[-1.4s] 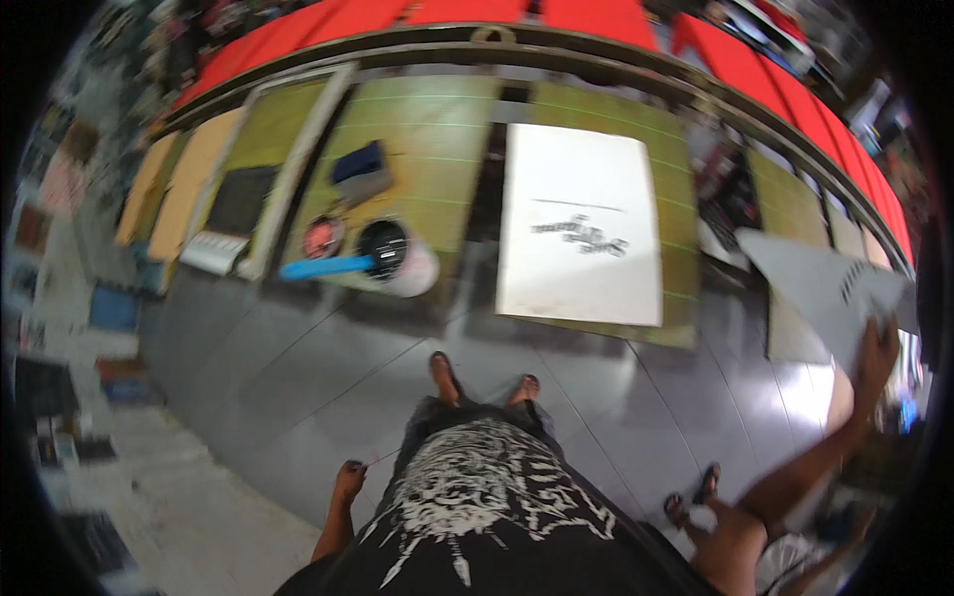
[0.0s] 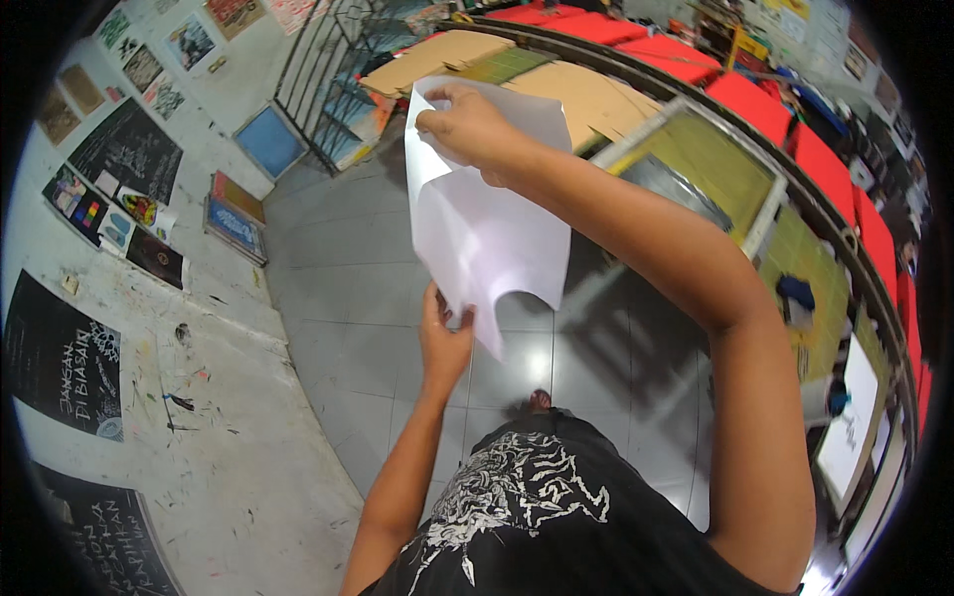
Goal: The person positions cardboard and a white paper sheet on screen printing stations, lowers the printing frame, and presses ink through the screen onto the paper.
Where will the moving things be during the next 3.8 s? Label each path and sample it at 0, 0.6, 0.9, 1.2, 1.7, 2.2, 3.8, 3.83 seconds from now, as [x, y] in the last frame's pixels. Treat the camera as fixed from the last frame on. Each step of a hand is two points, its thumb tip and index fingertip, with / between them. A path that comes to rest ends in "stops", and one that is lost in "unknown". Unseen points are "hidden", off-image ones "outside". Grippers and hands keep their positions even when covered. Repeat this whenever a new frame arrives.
white paper sheet with black lettering: [489, 209] [428, 68] [443, 84] [457, 75] [509, 93] [551, 131] stops
left hand: [476, 312]/[443, 283] [377, 117]/[385, 115] [422, 72]/[434, 73] [441, 55]/[454, 60] [476, 72]/[486, 78] [516, 116]/[514, 116] [513, 116]/[519, 109] [513, 116]/[519, 109]
right hand: [416, 126]/[426, 108] [482, 40]/outside [512, 127]/[558, 130] [493, 128]/[494, 150] [527, 121]/[529, 123] [568, 175]/[574, 177] [564, 167]/[575, 168] [563, 167]/[575, 168]

